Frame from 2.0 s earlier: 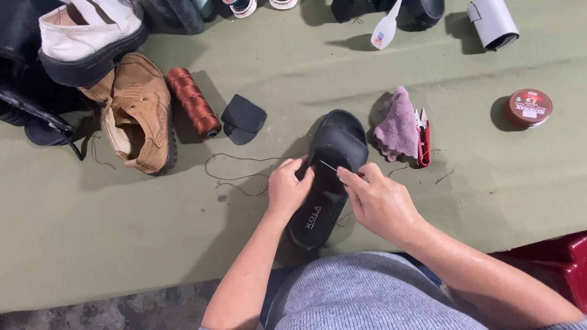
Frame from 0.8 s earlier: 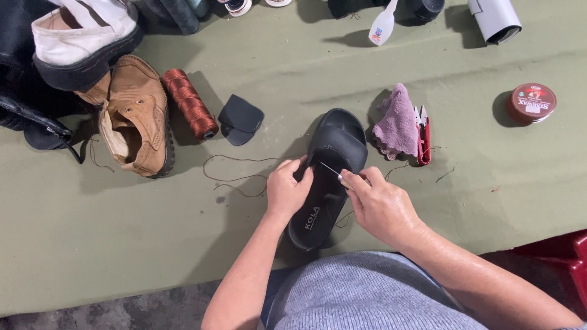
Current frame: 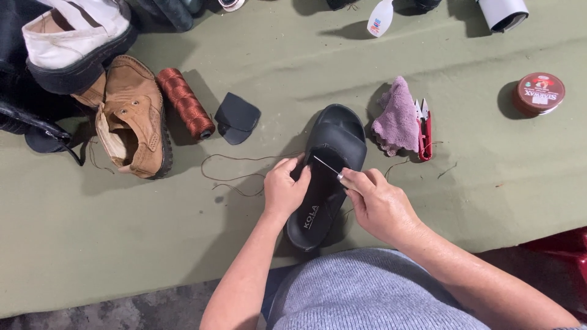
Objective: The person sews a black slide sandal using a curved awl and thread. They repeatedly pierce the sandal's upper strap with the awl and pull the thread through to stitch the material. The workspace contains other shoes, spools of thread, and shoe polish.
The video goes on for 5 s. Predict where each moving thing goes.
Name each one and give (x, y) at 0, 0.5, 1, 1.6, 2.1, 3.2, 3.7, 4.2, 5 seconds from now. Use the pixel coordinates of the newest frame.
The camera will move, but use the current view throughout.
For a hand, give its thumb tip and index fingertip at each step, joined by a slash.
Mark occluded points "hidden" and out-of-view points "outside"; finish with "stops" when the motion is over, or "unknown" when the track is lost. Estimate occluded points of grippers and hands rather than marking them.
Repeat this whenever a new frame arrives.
wooden-handled awl: (341, 178) (343, 179) (342, 169) (340, 170) (340, 170) (341, 164) (339, 158) (339, 162) (344, 165)
right hand: (349, 191)/(346, 174) (350, 191)/(345, 175) (349, 181)/(344, 167) (348, 182)/(343, 167) (347, 182)/(342, 166) (347, 173)/(340, 163) (345, 166)/(337, 161) (343, 168)/(335, 160) (348, 171)/(342, 162)

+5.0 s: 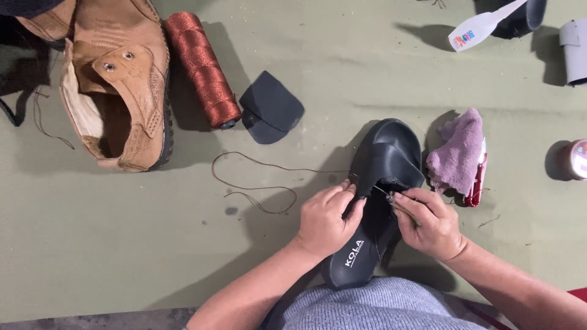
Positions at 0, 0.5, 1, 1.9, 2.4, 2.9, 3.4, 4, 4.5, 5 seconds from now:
black slide sandal: (374, 204) (376, 203) (373, 205) (374, 208) (374, 209) (375, 210) (378, 211) (385, 214) (387, 214) (384, 224)
wooden-handled awl: (393, 199) (393, 198) (394, 198) (396, 200) (396, 200) (396, 200) (399, 205) (407, 213) (405, 215) (400, 222)
loose length of brown thread: (263, 188) (263, 188) (262, 187) (260, 187) (261, 188) (263, 188) (266, 190) (273, 193) (284, 208) (284, 208)
left hand: (362, 201)/(355, 189) (362, 200)/(356, 188) (342, 184)/(343, 167) (350, 162)/(349, 155) (347, 163)/(345, 159) (344, 165)/(348, 162) (337, 173)/(346, 168) (339, 174)/(347, 171) (362, 154)/(362, 135) (384, 195)/(401, 174)
right hand: (395, 206)/(393, 195) (399, 204)/(397, 193) (400, 205)/(398, 193) (403, 209)/(398, 196) (402, 209)/(399, 195) (402, 211)/(400, 196) (404, 218)/(405, 201) (419, 228)/(413, 211) (411, 232)/(409, 207) (408, 238)/(406, 215)

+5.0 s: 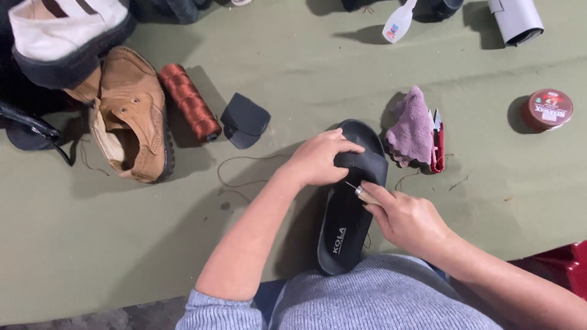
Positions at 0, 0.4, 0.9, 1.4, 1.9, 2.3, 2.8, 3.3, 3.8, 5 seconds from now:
wooden-handled awl: (361, 192) (363, 193) (363, 197) (361, 199) (360, 196) (359, 199) (360, 199) (359, 199) (386, 212) (368, 194)
left hand: (344, 172)/(358, 151) (337, 173)/(355, 156) (334, 175)/(354, 158) (336, 178)/(357, 160) (332, 180)/(352, 161) (330, 178)/(351, 160) (333, 180)/(352, 161) (329, 180)/(351, 161) (337, 171)/(348, 139) (329, 186)/(319, 175)
right hand: (370, 204)/(367, 185) (377, 209)/(366, 184) (373, 214)/(360, 194) (371, 206)/(358, 190) (378, 216)/(359, 196) (370, 211)/(356, 194) (374, 208)/(361, 192) (374, 214)/(358, 194) (401, 224)/(385, 208) (375, 209)/(373, 188)

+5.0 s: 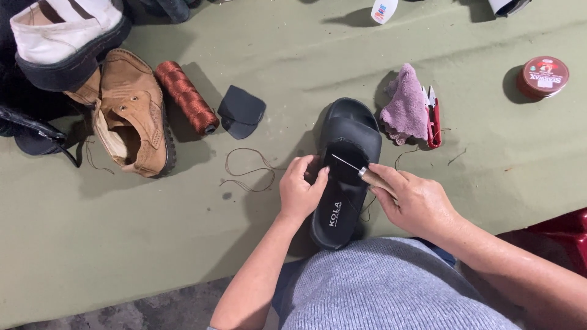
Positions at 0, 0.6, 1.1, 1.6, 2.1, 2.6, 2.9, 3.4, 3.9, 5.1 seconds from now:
wooden-handled awl: (365, 173) (364, 172) (361, 171) (362, 173) (357, 167) (340, 186) (334, 181) (335, 182) (349, 201) (436, 121)
left hand: (327, 169)/(316, 159) (328, 169)/(318, 159) (328, 170)/(318, 159) (328, 169)/(318, 159) (327, 170)/(316, 159) (327, 170)/(316, 157) (327, 169)/(316, 157) (327, 168)/(315, 156) (334, 170)/(329, 178) (334, 164)/(336, 160)
right hand: (373, 187)/(370, 167) (372, 187)/(377, 171) (373, 185)/(379, 171) (373, 187)/(379, 173) (365, 181)/(367, 167) (343, 202)/(334, 193) (337, 213)/(335, 211) (318, 209)/(322, 200) (354, 238)/(349, 234) (392, 166)/(399, 143)

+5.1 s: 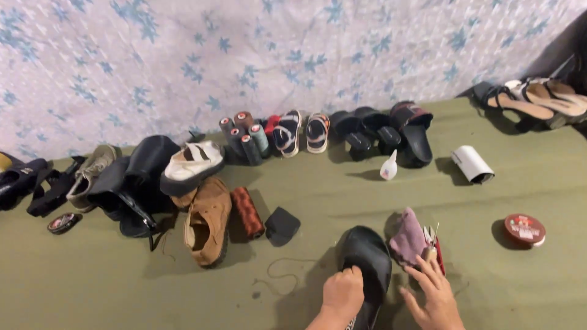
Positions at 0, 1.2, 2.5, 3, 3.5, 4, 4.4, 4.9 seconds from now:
black slide sandal: (364, 284) (363, 283) (364, 281) (373, 278) (369, 281) (369, 281) (368, 281) (372, 275)
left hand: (352, 283)/(354, 279) (342, 297)/(342, 296) (357, 289)/(353, 271) (359, 284)/(360, 270) (354, 274)/(353, 280) (358, 284)/(356, 278) (366, 275)/(354, 276) (361, 267)/(359, 270)
right hand: (404, 291)/(407, 269) (359, 264)/(359, 259) (361, 269)/(358, 269) (365, 267)/(362, 272) (385, 285)/(383, 276) (390, 293)/(391, 290) (376, 288)/(374, 272) (379, 280)/(369, 256)

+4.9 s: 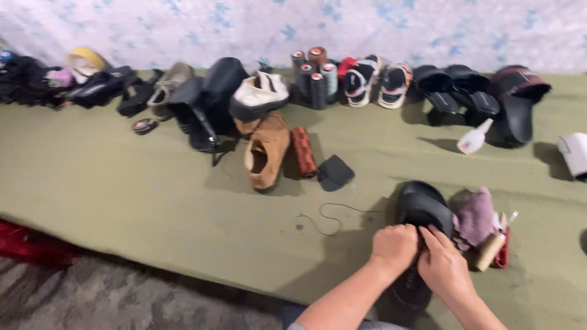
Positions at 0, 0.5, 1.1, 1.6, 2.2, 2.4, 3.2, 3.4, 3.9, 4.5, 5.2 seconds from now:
left hand: (410, 235)/(407, 238) (414, 239)/(410, 244) (399, 241)/(395, 234) (400, 226)/(401, 223) (404, 229)/(403, 227) (403, 229)/(405, 227) (406, 225)/(405, 226) (406, 229)/(403, 228) (402, 232)/(402, 233) (404, 222)/(405, 223) (400, 228)/(406, 228)
right hand: (427, 252)/(422, 227) (430, 245)/(424, 229) (433, 262)/(452, 237) (436, 262)/(449, 236) (433, 263)/(448, 240) (421, 246)/(421, 231) (419, 232)/(423, 238) (420, 230)/(424, 236) (414, 244)/(412, 237) (416, 237)/(410, 241) (423, 220)/(422, 226)

